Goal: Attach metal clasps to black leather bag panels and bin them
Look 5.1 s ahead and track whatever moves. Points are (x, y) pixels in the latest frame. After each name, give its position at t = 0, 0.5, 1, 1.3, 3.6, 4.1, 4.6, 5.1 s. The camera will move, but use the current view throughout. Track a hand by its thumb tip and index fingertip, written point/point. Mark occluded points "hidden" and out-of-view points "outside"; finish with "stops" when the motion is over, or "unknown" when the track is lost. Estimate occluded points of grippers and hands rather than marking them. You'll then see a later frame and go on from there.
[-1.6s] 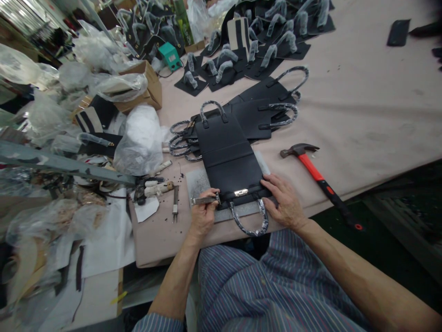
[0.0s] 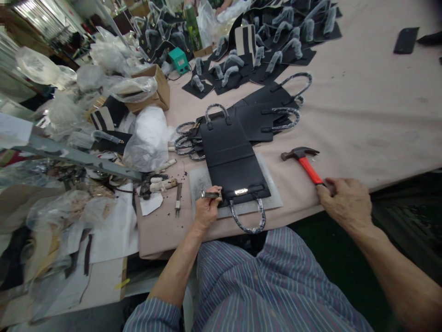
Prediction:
red and black claw hammer: (320, 184) (316, 187) (313, 189) (317, 182) hidden hidden hidden (327, 184)
metal pronged punch tool: (211, 195) (216, 194) (217, 192) (220, 191) hidden hidden (202, 198) (229, 187)
right hand: (320, 185)/(328, 181) (310, 190)/(316, 192) (309, 191)/(311, 194) (310, 180)/(311, 190) unknown

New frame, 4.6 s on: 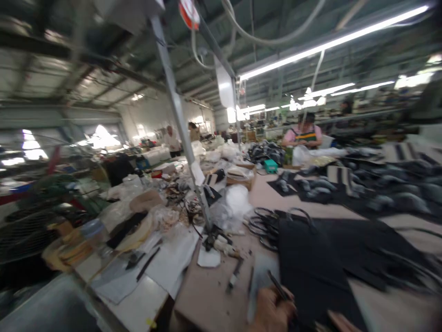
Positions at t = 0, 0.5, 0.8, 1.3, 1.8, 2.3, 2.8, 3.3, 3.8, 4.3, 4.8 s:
metal pronged punch tool: (278, 286) (313, 300) (331, 307) (338, 317) (341, 321) (343, 326) (341, 326) (345, 324) (353, 329) (351, 322) (356, 323)
left hand: (296, 297)/(293, 287) (336, 321)/(333, 316) (357, 329)/(354, 324) outside outside outside outside outside outside outside outside

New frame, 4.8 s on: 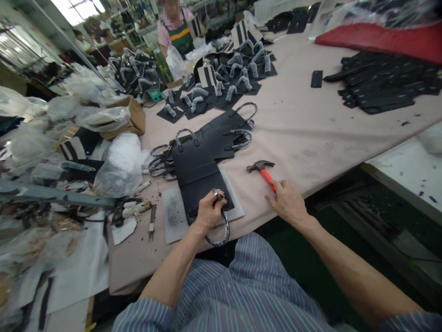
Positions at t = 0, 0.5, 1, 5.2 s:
metal pronged punch tool: (217, 196) (218, 197) (209, 189) hidden
right hand: (269, 193)/(269, 184) (262, 185)/(267, 189) (267, 193)/(272, 198) unknown

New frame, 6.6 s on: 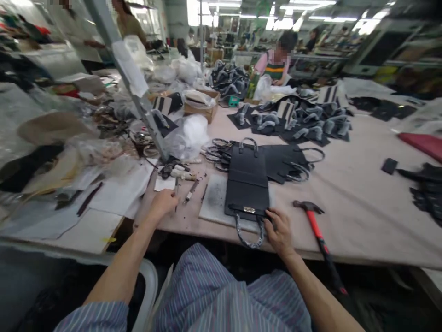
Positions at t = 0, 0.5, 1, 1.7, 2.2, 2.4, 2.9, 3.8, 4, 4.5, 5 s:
metal pronged punch tool: (176, 194) (182, 186) (180, 193) stops
metal two-pronged punch tool: (191, 191) (191, 191) (191, 191) (191, 191) (191, 191) (193, 190) (196, 187) (240, 190) (237, 192) (237, 195) (237, 198)
left hand: (179, 197)/(176, 202) (186, 192)/(182, 193) (241, 209)/(240, 209) (232, 207)/(237, 212) (226, 203)/(236, 201) (202, 188)/(206, 187) (195, 197)/(194, 195) (251, 198)/(247, 191) (249, 198)/(244, 194) (249, 200)/(246, 196) (248, 202)/(252, 201)
right hand: (267, 221)/(266, 213) (269, 219)/(267, 211) (269, 215)/(264, 210) (269, 217)/(266, 220) (275, 218)/(267, 209) (274, 218)/(267, 211) (270, 217)/(263, 210) (273, 215)/(266, 208) stops

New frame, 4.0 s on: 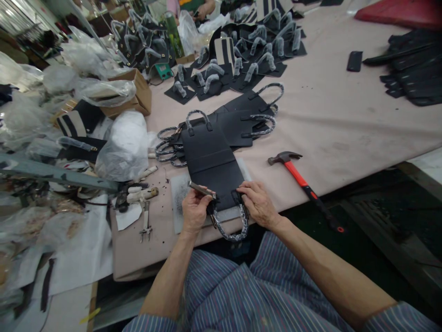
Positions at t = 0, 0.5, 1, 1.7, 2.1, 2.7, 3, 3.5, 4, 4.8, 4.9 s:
red and black claw hammer: (305, 187) (305, 187) (305, 187) (305, 187) (305, 187) (305, 187) (305, 187) (305, 187) (306, 187) (277, 189) (318, 193)
metal two-pronged punch tool: (202, 189) (202, 192) (204, 196) (207, 196) (199, 198) (207, 199) (207, 202) (210, 194) (215, 188) (220, 190) (219, 187)
left hand: (211, 194)/(206, 190) (212, 196)/(208, 192) (213, 198)/(216, 195) (215, 200)/(219, 196) (211, 199)/(214, 196) (215, 202)/(218, 198) (214, 202)/(217, 198) (216, 199)/(220, 196) stops
right hand: (245, 196)/(236, 192) (245, 195)/(236, 192) (245, 195)/(236, 191) (245, 195)/(236, 192) (245, 195)/(237, 191) (245, 195)/(236, 192) (245, 195)/(236, 191) (249, 195)/(241, 188) (297, 185)/(299, 180) (261, 192)/(277, 201) (274, 189)/(281, 198)

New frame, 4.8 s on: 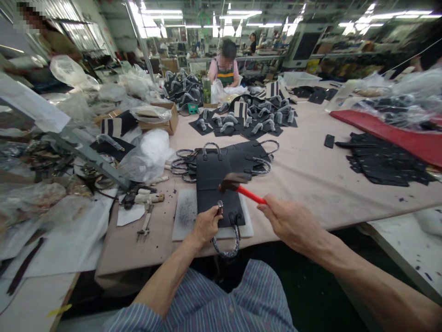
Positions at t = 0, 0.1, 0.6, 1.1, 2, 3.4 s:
red and black claw hammer: (269, 205) (292, 206) (266, 219) (284, 219) (287, 220) (287, 222)
metal two-pronged punch tool: (220, 207) (220, 204) (220, 210) (219, 206) (204, 201) (218, 202)
left hand: (219, 214)/(223, 212) (219, 214)/(223, 213) (218, 214)/(222, 213) (222, 214)/(223, 210) (214, 205)/(213, 204) (224, 210)/(226, 209)
right hand: (259, 205)/(269, 214) (268, 201)/(272, 210) (263, 210)/(272, 219) (274, 214)/(274, 211) (243, 223)/(236, 209) (266, 219)/(264, 206)

